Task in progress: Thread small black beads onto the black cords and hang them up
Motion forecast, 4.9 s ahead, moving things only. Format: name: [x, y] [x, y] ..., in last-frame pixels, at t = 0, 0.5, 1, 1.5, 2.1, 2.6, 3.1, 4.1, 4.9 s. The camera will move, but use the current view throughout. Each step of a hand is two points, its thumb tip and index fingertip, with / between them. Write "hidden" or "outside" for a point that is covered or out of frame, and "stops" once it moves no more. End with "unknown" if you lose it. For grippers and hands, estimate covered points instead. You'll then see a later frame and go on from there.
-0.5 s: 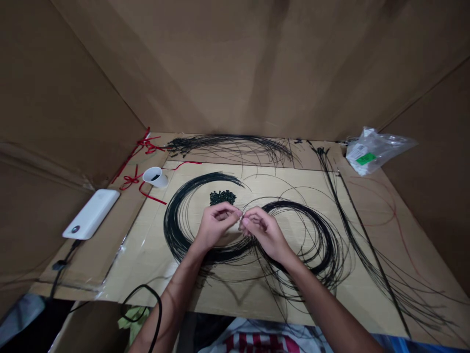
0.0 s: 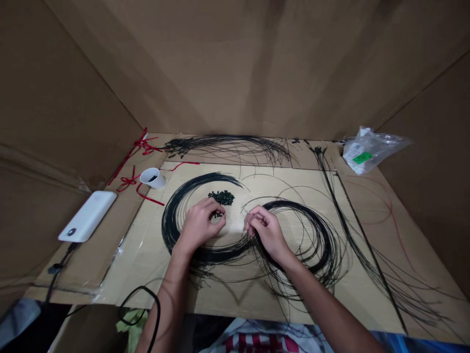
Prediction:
left hand: [223, 215]/[225, 215] [224, 209]/[225, 211] [244, 212]/[240, 209] [246, 213]/[242, 211] [246, 216]/[242, 211] [247, 217]/[243, 213] [247, 216]/[244, 213] [247, 219]/[242, 212] [240, 212]/[233, 201]

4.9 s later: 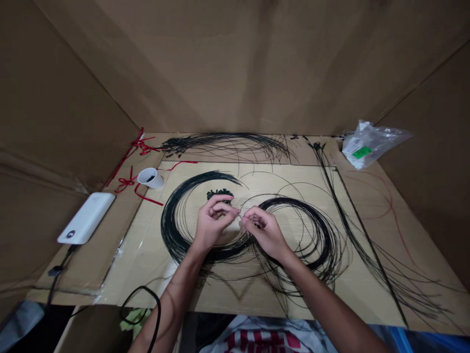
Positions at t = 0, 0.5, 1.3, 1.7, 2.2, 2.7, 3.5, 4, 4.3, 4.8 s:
left hand: [238, 211]/[232, 199] [239, 213]/[235, 203] [220, 209]/[222, 212] [225, 206]/[226, 207] [240, 210]/[236, 208] [241, 212]/[237, 209] [242, 212]/[239, 209] stops

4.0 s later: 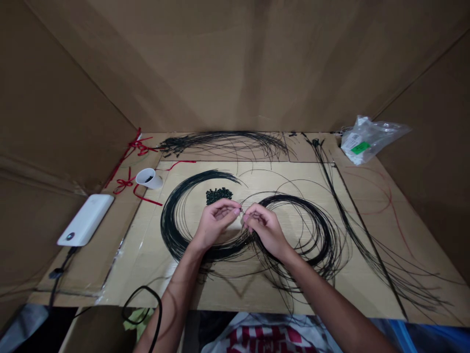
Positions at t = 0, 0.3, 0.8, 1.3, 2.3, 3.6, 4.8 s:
left hand: [241, 212]/[239, 209] [241, 213]/[239, 210] [242, 214]/[240, 210] [244, 215]/[240, 212] [243, 215]/[241, 213] [224, 203]/[224, 206] [239, 213]/[235, 209]

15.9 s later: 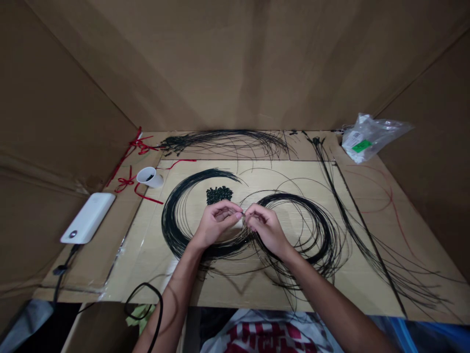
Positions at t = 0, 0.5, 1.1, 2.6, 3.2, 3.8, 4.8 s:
left hand: [244, 216]/[241, 213] [245, 216]/[241, 215] [238, 210]/[234, 212] [220, 202]/[221, 204] [235, 206]/[233, 205] [240, 209]/[238, 206] [243, 213]/[241, 207]

